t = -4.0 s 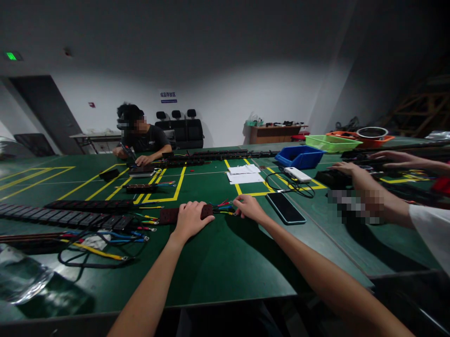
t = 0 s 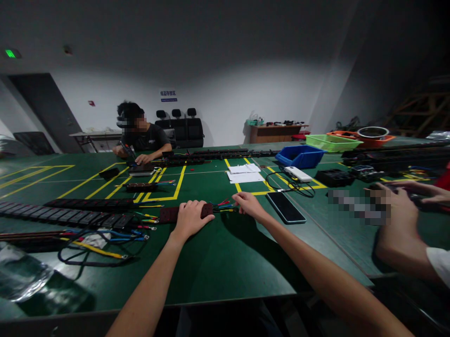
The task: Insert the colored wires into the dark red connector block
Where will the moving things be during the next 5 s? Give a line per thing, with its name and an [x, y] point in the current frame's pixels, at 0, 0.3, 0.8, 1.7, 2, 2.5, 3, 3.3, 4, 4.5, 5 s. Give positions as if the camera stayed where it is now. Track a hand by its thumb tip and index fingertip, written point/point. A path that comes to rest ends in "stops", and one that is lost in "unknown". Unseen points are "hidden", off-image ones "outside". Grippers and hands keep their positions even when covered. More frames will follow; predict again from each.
right hand: [233, 197]/[232, 201] [232, 197]/[230, 202] [232, 199]/[230, 202] [235, 202]/[235, 205] [236, 202]/[236, 205] [234, 201]/[234, 204] [232, 201]/[236, 209] [231, 200]/[231, 204] stops

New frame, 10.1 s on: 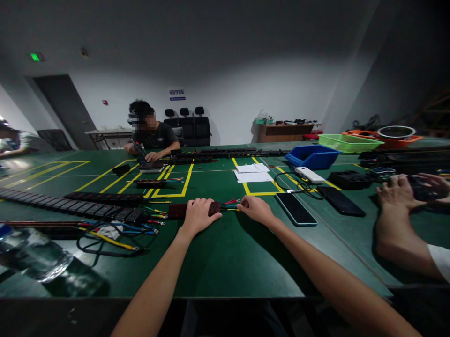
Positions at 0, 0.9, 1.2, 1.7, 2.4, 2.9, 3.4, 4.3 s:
right hand: [238, 205]/[243, 207] [239, 203]/[244, 205] [242, 203]/[242, 203] [239, 197]/[239, 199] [240, 200]/[236, 195] [240, 200]/[240, 198] [241, 200]/[242, 201] [239, 200]/[241, 202]

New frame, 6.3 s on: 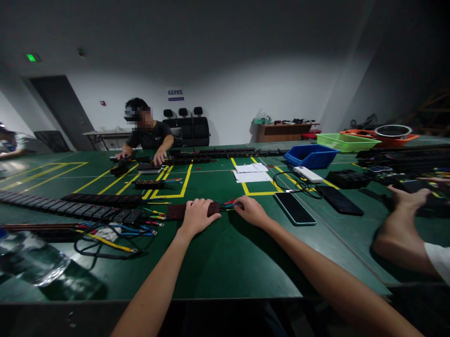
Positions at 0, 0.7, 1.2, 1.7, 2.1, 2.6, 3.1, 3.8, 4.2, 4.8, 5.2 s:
bunch of colored wires: [229, 206] [229, 205] [228, 205] [228, 206] [229, 205] [229, 205] [228, 206] [229, 205] [228, 206] [229, 194] [230, 194]
right hand: [236, 206]/[233, 206] [237, 206]/[233, 209] [237, 206]/[232, 207] [238, 206]/[229, 206] [238, 206]/[230, 207] [240, 205]/[236, 205] [237, 210]/[231, 210] [235, 211]/[234, 211] [236, 211]/[233, 212] [238, 192]/[242, 191] [232, 196]/[231, 195]

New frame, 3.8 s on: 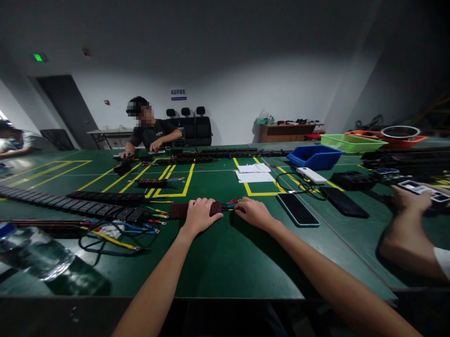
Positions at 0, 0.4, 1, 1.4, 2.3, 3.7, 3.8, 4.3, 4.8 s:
bunch of colored wires: [231, 205] [231, 205] [231, 194] stops
left hand: [223, 214]/[215, 204] [223, 214]/[215, 205] [221, 206]/[213, 196] [223, 206]/[215, 196] [220, 210]/[218, 196] [220, 211]/[216, 190] stops
right hand: [237, 211]/[236, 211] [238, 211]/[235, 212] [241, 191]/[245, 190] [235, 196]/[233, 195] [236, 198]/[231, 201] [237, 196]/[236, 200] [237, 197]/[235, 201] [235, 199]/[235, 202] [240, 193]/[240, 194]

